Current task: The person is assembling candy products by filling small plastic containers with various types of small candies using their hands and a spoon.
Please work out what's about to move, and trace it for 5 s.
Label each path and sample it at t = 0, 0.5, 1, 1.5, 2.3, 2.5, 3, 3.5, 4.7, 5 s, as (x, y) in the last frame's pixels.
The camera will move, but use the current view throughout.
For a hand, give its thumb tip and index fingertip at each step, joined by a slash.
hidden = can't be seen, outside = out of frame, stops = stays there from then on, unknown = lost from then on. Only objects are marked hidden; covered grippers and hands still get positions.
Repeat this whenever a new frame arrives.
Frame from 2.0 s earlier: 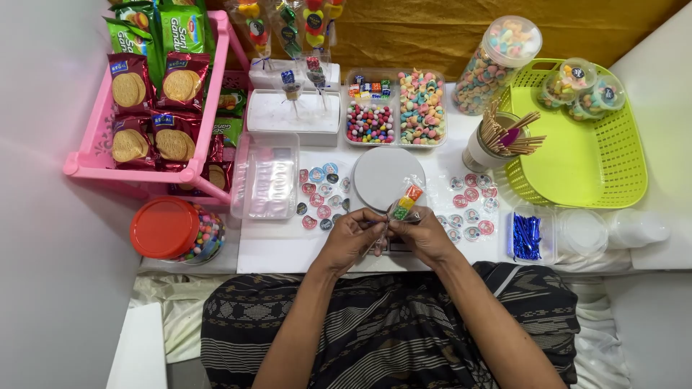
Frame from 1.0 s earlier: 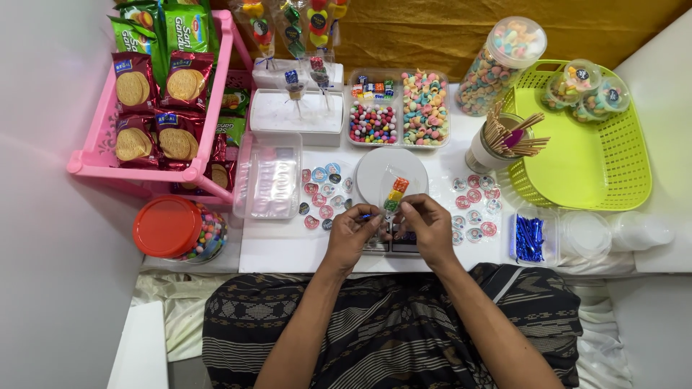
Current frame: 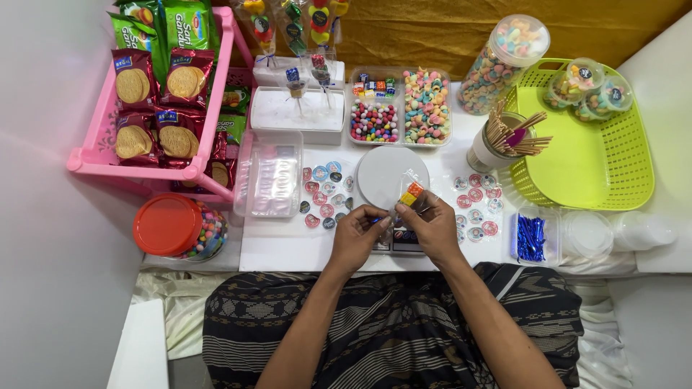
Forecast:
wrapped candy skewer: (408, 199) (402, 199) (393, 190) (394, 192) (414, 246) (431, 282) (426, 286) (414, 237) (396, 189) (399, 195)
blue twist tie: (375, 219) (370, 217) (378, 211) (381, 213) (400, 260) (405, 272) (404, 276) (392, 243) (384, 213) (387, 216)
left hand: (389, 223)/(388, 217) (381, 218)/(380, 214) (376, 213)/(375, 210) (374, 212)/(374, 211) (394, 252)/(399, 250) (399, 274)/(403, 271) (397, 277)/(399, 272) (391, 246)/(393, 240) (376, 210)/(378, 209) (381, 214)/(382, 213)
right hand: (396, 205)/(405, 208) (389, 214)/(395, 217) (391, 214)/(390, 215) (389, 216)/(388, 217) (405, 241)/(409, 242) (408, 264)/(416, 264) (408, 272)/(412, 269) (401, 251)/(401, 234) (397, 211)/(391, 213) (390, 215)/(389, 211)

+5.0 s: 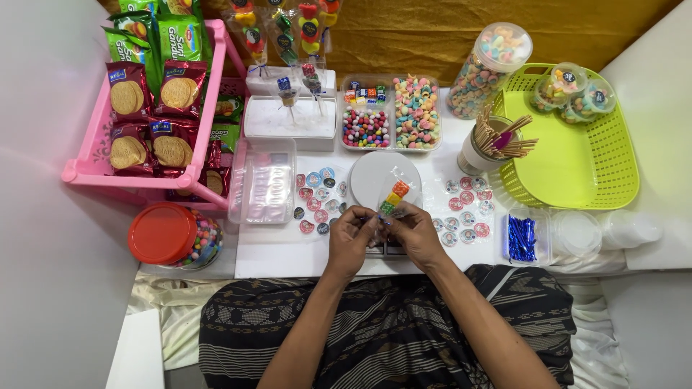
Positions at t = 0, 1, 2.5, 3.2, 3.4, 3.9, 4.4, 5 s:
wrapped candy skewer: (394, 199) (404, 200) (387, 203) (392, 201) (390, 203) (370, 217) (379, 222) (384, 220)
left hand: (376, 218)/(378, 217) (385, 219)/(378, 218) (381, 228)/(384, 225) (378, 221)/(378, 222) (375, 219)/(375, 210) (377, 224)/(366, 220) (382, 228)/(372, 217) (387, 228)/(378, 212)
right hand: (385, 218)/(384, 215) (387, 217)/(387, 214) (386, 231)/(383, 228) (382, 225)/(380, 223) (382, 227)/(379, 224) (383, 236)/(374, 230) (392, 210)/(387, 209) (387, 215)/(385, 208)

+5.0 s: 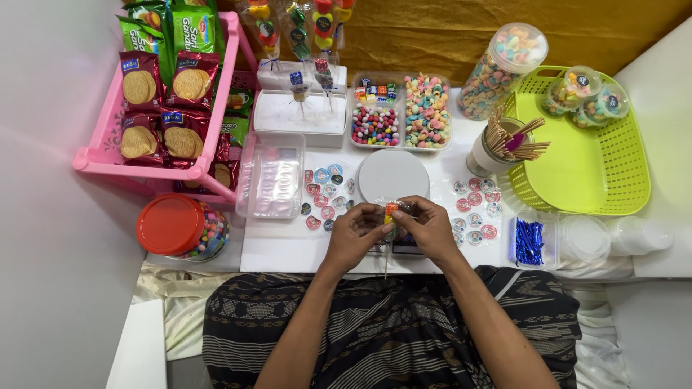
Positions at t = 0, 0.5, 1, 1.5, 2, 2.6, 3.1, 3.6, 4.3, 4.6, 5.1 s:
clear sheet of round stickers: (474, 212) (474, 212) (474, 212) (474, 212) (474, 212) (474, 212) (460, 216) (456, 219) stops
right hand: (393, 214)/(391, 206) (394, 213)/(393, 201) (397, 209)/(400, 193) (399, 207)/(401, 190) (399, 208)/(403, 188) (443, 185)/(437, 186) (470, 197)/(471, 190) (460, 193)/(466, 187) stops

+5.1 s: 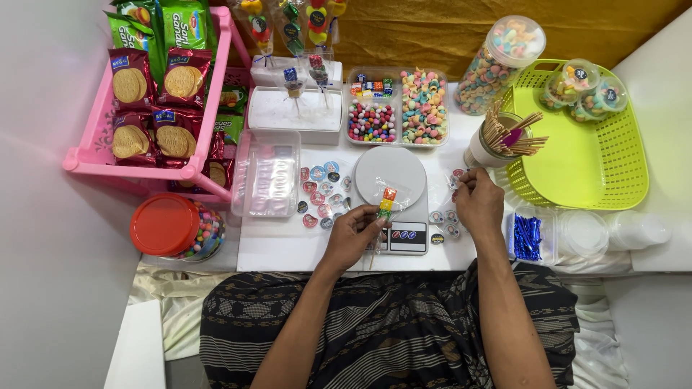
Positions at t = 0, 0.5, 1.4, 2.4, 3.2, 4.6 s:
round grey sticker: (453, 182) (453, 181) (448, 180) (434, 180) (388, 210) (383, 217)
clear sheet of round stickers: (452, 212) (452, 212) (451, 216) (445, 221) (465, 205) (465, 205)
right hand: (462, 188)/(461, 185) (460, 189)/(459, 186) (458, 187)/(457, 182) (438, 184)/(438, 174) (395, 206)/(398, 197) (389, 212)/(389, 206)

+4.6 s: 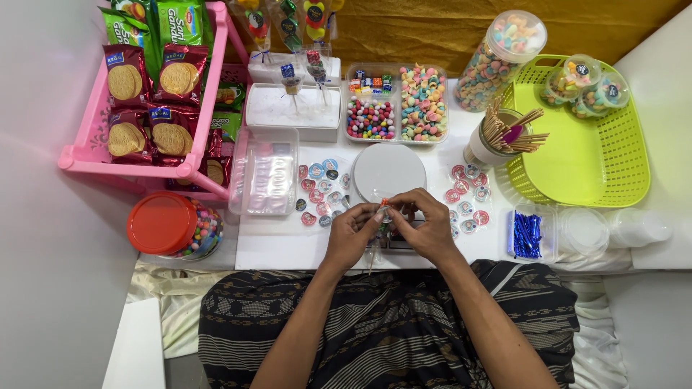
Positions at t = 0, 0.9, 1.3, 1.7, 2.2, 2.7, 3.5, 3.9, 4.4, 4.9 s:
right hand: (389, 210)/(389, 204) (389, 211)/(400, 177) (385, 218)/(394, 180) stops

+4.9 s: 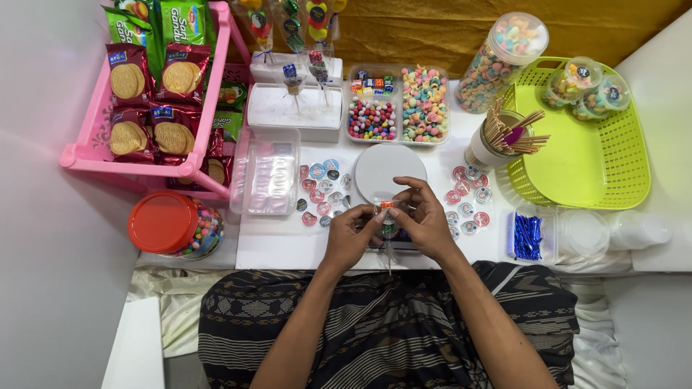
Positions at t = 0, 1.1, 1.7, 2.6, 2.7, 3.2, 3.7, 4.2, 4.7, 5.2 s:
wrapped candy skewer: (387, 216) (385, 214) (389, 223) (385, 216) (386, 216) (388, 217) (389, 218) (386, 215) (329, 185) (330, 188)
blue twist tie: (388, 244) (393, 241) (391, 249) (392, 242) (393, 243) (393, 245) (392, 243) (377, 232) (363, 221) (348, 210)
round grey sticker: (387, 216) (385, 214) (385, 220) (385, 214) (386, 215) (387, 217) (388, 218) (385, 215) (326, 185) (327, 187)
left hand: (383, 217)/(384, 214) (385, 220)/(380, 218) (392, 230)/(383, 229) (385, 221)/(378, 221) (385, 222)/(379, 222) (388, 223)/(379, 225) (389, 224)/(384, 220) (390, 224)/(381, 216) (330, 192)/(329, 191) (337, 190)/(336, 190)
right hand: (389, 211)/(395, 179) (392, 214)/(396, 180) (389, 215)/(394, 181) (395, 210)/(395, 182) (395, 210)/(395, 181) (389, 216)/(393, 182) (388, 217)/(393, 182) (395, 208)/(397, 178) (388, 211)/(383, 193) (371, 236)/(371, 232)

